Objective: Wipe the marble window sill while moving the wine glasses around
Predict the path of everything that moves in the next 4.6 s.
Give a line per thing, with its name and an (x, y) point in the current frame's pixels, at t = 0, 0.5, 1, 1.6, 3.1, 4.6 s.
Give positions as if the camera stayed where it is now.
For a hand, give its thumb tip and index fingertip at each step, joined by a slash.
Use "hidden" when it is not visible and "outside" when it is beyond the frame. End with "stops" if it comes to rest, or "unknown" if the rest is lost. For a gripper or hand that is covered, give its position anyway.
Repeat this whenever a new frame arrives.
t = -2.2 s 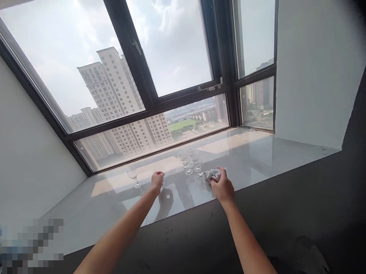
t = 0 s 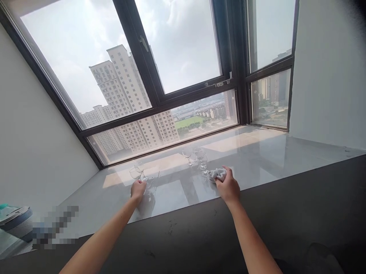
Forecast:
clear wine glass: (203, 164) (203, 164) (203, 164) (203, 164) (134, 185) (135, 183)
left hand: (145, 182)/(145, 185) (161, 177)/(157, 178) (158, 177)/(153, 178) (190, 172)/(193, 173) (144, 196)/(145, 192) (196, 173)/(195, 170)

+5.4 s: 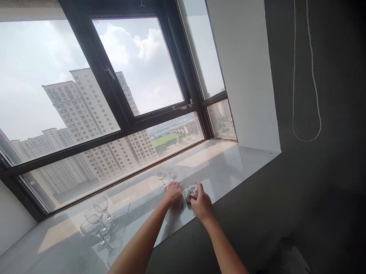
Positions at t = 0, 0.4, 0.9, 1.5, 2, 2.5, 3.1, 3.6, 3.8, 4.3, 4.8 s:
clear wine glass: (172, 180) (156, 195) (127, 201) (120, 204) (117, 206) stops
clear wine glass: (161, 177) (161, 177) (161, 177) (161, 177) (161, 177) (161, 177) (161, 177) (161, 177) (161, 177) (160, 178) (120, 215)
left hand: (179, 189)/(181, 184) (164, 206)/(165, 198) (137, 208)/(135, 202) (134, 206)/(128, 206) (132, 208)/(126, 209) (126, 211)/(123, 214) (118, 215)/(121, 219) (123, 216)/(122, 222) (152, 203)/(155, 200) (167, 191)/(167, 185) (125, 228)/(128, 219)

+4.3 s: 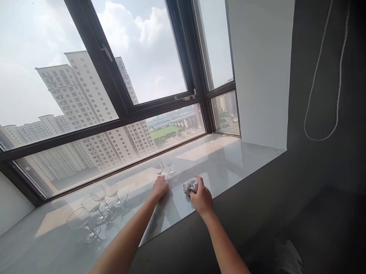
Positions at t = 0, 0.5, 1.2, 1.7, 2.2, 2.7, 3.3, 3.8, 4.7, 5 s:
grey cleaning cloth: (190, 186) (191, 189) (190, 188) (190, 188) (190, 189) (189, 190) (149, 203) (125, 202) (143, 222) (152, 208)
clear wine glass: (159, 170) (117, 206) (108, 209) stops
clear wine glass: (169, 165) (169, 165) (169, 165) (170, 165) (144, 194) (116, 229) (128, 223) (118, 236) (130, 230) (118, 227)
left hand: (166, 183)/(166, 177) (122, 218)/(126, 210) (136, 215)/(133, 207) (175, 173)/(176, 170) (153, 204)/(156, 201) (127, 229)/(127, 232) (128, 241)/(131, 240) (129, 241)/(131, 237) (128, 241)/(130, 242) (123, 239)/(133, 228)
right hand: (193, 190)/(195, 176) (191, 191)/(195, 179) (192, 191)/(195, 178) (193, 190)/(195, 176) (193, 191)/(195, 177) (191, 192)/(193, 179) (150, 210)/(154, 188) (128, 206)/(130, 189) (136, 220)/(145, 203) (151, 204)/(160, 193)

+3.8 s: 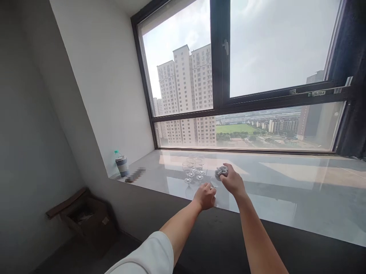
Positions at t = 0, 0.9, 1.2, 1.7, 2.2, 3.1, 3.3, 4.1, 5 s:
grey cleaning cloth: (221, 172) (234, 193) (241, 189) (248, 186) (288, 195) (293, 198) (289, 198) (285, 198) (300, 198)
clear wine glass: (188, 174) (188, 174) (188, 174) (188, 174) (188, 174) (188, 174) (188, 174) hidden (259, 188)
clear wine glass: (210, 189) (219, 191) (213, 184) (223, 171) (241, 167) (255, 166) stops
left hand: (213, 198)/(213, 196) (213, 197)/(212, 198) (210, 193)/(217, 191) (231, 179)/(234, 175) (241, 176)/(244, 172) (227, 185)/(226, 184) (192, 177)/(191, 180) unknown
right hand: (225, 176)/(225, 165) (232, 189)/(235, 181) (244, 186)/(250, 183) (250, 185)/(254, 182) (296, 192)/(298, 192) (297, 197)/(302, 194) (292, 197)/(300, 195) (281, 198)/(294, 194) (301, 205)/(307, 194)

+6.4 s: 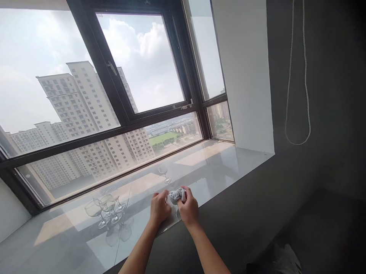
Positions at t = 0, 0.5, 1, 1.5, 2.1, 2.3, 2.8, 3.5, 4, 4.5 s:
clear wine glass: (171, 198) (151, 190) (154, 192) (156, 194) (157, 193) (157, 193) (161, 190) (167, 177) stops
left hand: (164, 205)/(169, 200) (159, 191)/(157, 191) (163, 190)/(162, 194) (168, 193)/(166, 194) (167, 193)/(166, 194) (167, 193)/(166, 194) (167, 191)/(165, 194) (172, 180)/(167, 178) (131, 201)/(127, 203) (114, 210)/(98, 214)
right hand: (180, 198)/(180, 188) (184, 193)/(188, 186) (181, 199)/(181, 188) (179, 202)/(179, 189) (179, 202)/(180, 189) (179, 202)/(180, 189) (181, 197)/(186, 184) stops

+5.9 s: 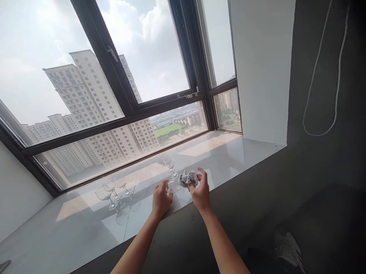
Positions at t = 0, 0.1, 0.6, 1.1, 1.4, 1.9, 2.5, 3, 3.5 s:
grey cleaning cloth: (188, 179) (184, 182) (176, 187) (178, 187) (184, 182) (170, 191) (183, 184) stops
clear wine glass: (172, 185) (173, 184) (172, 188) (173, 187) (158, 183) (153, 185) (160, 183) (163, 180) (162, 179)
left hand: (170, 190)/(170, 182) (170, 190)/(171, 182) (168, 191)/(170, 184) (168, 193)/(170, 183) (165, 187)/(162, 181) (159, 184)/(162, 182) (167, 186)/(164, 186) (168, 187)/(168, 188) (169, 188)/(171, 189)
right hand: (190, 181)/(197, 169) (187, 185)/(191, 171) (182, 189)/(181, 176) (179, 186)/(185, 175) (186, 180)/(193, 173) (172, 194)/(175, 182) (185, 183)/(192, 175) stops

